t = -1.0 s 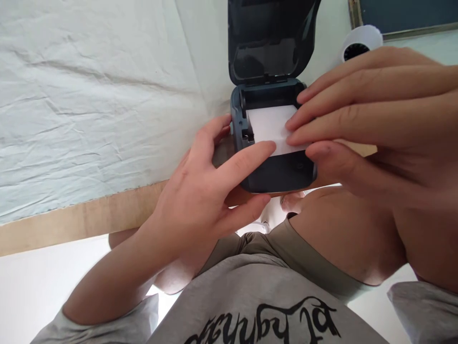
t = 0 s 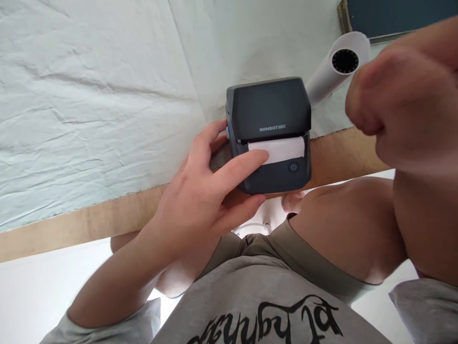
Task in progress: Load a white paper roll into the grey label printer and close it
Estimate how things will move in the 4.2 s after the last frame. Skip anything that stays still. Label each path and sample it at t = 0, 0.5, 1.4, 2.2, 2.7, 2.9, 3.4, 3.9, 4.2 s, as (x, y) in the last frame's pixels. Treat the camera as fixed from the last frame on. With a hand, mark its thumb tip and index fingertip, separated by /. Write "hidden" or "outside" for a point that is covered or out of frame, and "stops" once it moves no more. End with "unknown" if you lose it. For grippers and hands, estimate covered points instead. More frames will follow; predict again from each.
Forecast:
grey label printer: (269, 137) (269, 136) (269, 135) (272, 136) (266, 124) (261, 126) (265, 131) (265, 133) (267, 135)
left hand: (249, 188)/(265, 162) (255, 195)/(260, 132) (250, 193)/(253, 128) (257, 186)/(263, 116) (256, 185)/(250, 114) (255, 182)/(242, 109) (253, 185)/(241, 110) (266, 191)/(232, 120) (268, 194)/(232, 121)
right hand: (319, 77)/(373, 124) (275, 113)/(332, 147) (270, 114)/(317, 153) (296, 100)/(300, 108) (309, 104)/(305, 139) (296, 112)/(305, 145) (300, 112)/(308, 145) (304, 119)/(325, 147) (303, 113)/(315, 137)

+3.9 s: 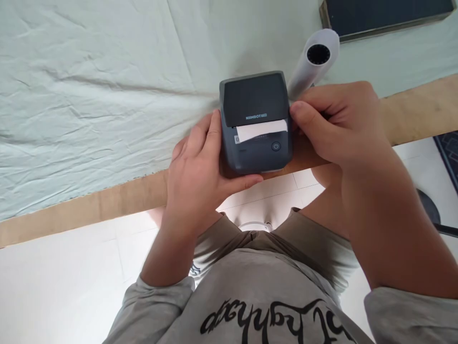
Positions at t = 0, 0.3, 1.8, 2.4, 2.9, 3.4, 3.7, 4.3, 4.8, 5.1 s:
white paper roll with narrow core: (261, 130) (261, 130) (261, 130) (261, 104) (403, 27) (386, 32) stops
white paper roll with wide black core: (313, 63) (313, 63) (313, 63) (313, 63) (313, 63) (313, 63) (320, 64) (317, 77) (264, 78) (256, 89)
left hand: (258, 177)/(226, 112) (260, 179)/(225, 113) (248, 158)/(233, 115) (250, 157)/(229, 115) (249, 159)/(228, 116) (243, 156)/(222, 113) (246, 158)/(224, 115) (252, 158)/(226, 115) stops
right hand: (280, 101)/(308, 132) (279, 96)/(300, 124) (262, 52)/(259, 47) (263, 118)/(260, 84) (362, 40)/(378, 17) unknown

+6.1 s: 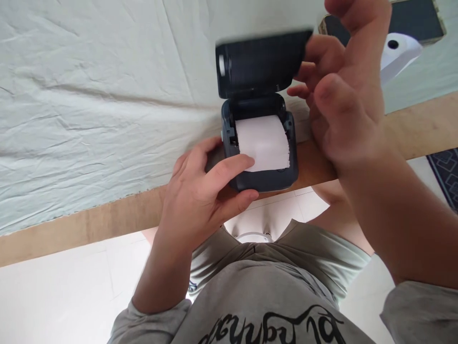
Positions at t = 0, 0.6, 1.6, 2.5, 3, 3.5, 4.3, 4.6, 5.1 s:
white paper roll with narrow core: (394, 57) (394, 57) (394, 57) (394, 57) (394, 57) (394, 57) (394, 57) (394, 57) (375, 67)
white paper roll with wide black core: (262, 139) (268, 154) (268, 154) (268, 154) (266, 133) hidden (311, 79) (304, 86) (306, 81)
left hand: (251, 184)/(249, 160) (245, 183)/(244, 135) (258, 191)/(235, 130) (254, 178)/(230, 129) (253, 179)/(229, 129) (252, 177)/(229, 128) (257, 175)/(221, 128) (253, 177)/(221, 128) (252, 177)/(224, 128)
right hand: (306, 71)/(309, 13) (259, 122)/(254, 95) (279, 93)/(268, 93) (272, 79)/(275, 57) (262, 122)/(253, 110) (302, 61)/outside (293, 105)/(306, 60) (304, 103)/(321, 41) (336, 93)/(381, 30)

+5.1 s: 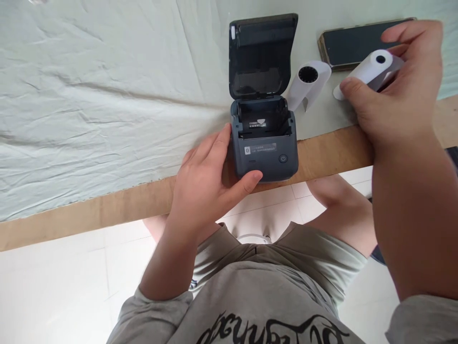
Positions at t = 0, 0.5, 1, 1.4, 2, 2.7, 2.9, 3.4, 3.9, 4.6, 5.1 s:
white paper roll with narrow core: (367, 75) (362, 80) (379, 62) (336, 85) (263, 124) (267, 131) (267, 132) (271, 143) stops
left hand: (256, 168)/(230, 125) (258, 170)/(230, 125) (258, 170)/(235, 127) (257, 170)/(237, 125) (255, 168)/(236, 126) (254, 167)/(256, 148) (254, 166)/(254, 148) (256, 170)/(254, 147) (259, 172)/(250, 129) (264, 188)/(235, 126) (271, 187)/(245, 126)
right hand: (333, 98)/(373, 44) (324, 97)/(370, 53) (353, 79)/(386, 49) unknown

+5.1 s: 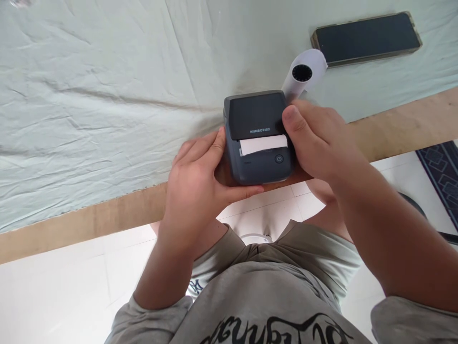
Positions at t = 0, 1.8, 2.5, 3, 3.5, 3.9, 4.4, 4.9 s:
white paper roll with narrow core: (263, 144) hidden hidden hidden (359, 79) stops
white paper roll with wide black core: (300, 77) (300, 77) (300, 77) (315, 106) (262, 104) (252, 122) (261, 132) (263, 135)
left hand: (268, 189)/(239, 128) (277, 185)/(230, 128) (265, 178)/(224, 128) (267, 180)/(225, 129) (262, 176)/(225, 127) (267, 181)/(226, 125) (262, 180)/(255, 151) (259, 179)/(255, 156)

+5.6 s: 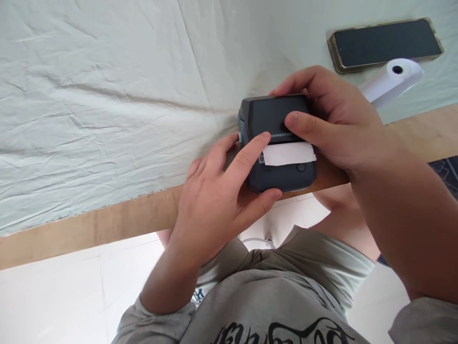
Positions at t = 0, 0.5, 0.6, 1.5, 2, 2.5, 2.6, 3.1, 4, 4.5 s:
left hand: (273, 186)/(264, 136) (277, 186)/(243, 126) (277, 186)/(241, 128) (267, 192)/(238, 131) (265, 190)/(240, 129) (266, 192)/(236, 129) (267, 193)/(237, 130) (265, 195)/(242, 138) (267, 201)/(231, 118) (259, 199)/(236, 124)
right hand: (277, 119)/(264, 100) (283, 115)/(269, 103) (283, 114)/(269, 103) (283, 117)/(265, 105) (282, 117)/(265, 105) (278, 114)/(262, 105) (277, 117)/(262, 107) (308, 144)/(288, 99) (309, 148)/(274, 72) (309, 137)/(283, 73)

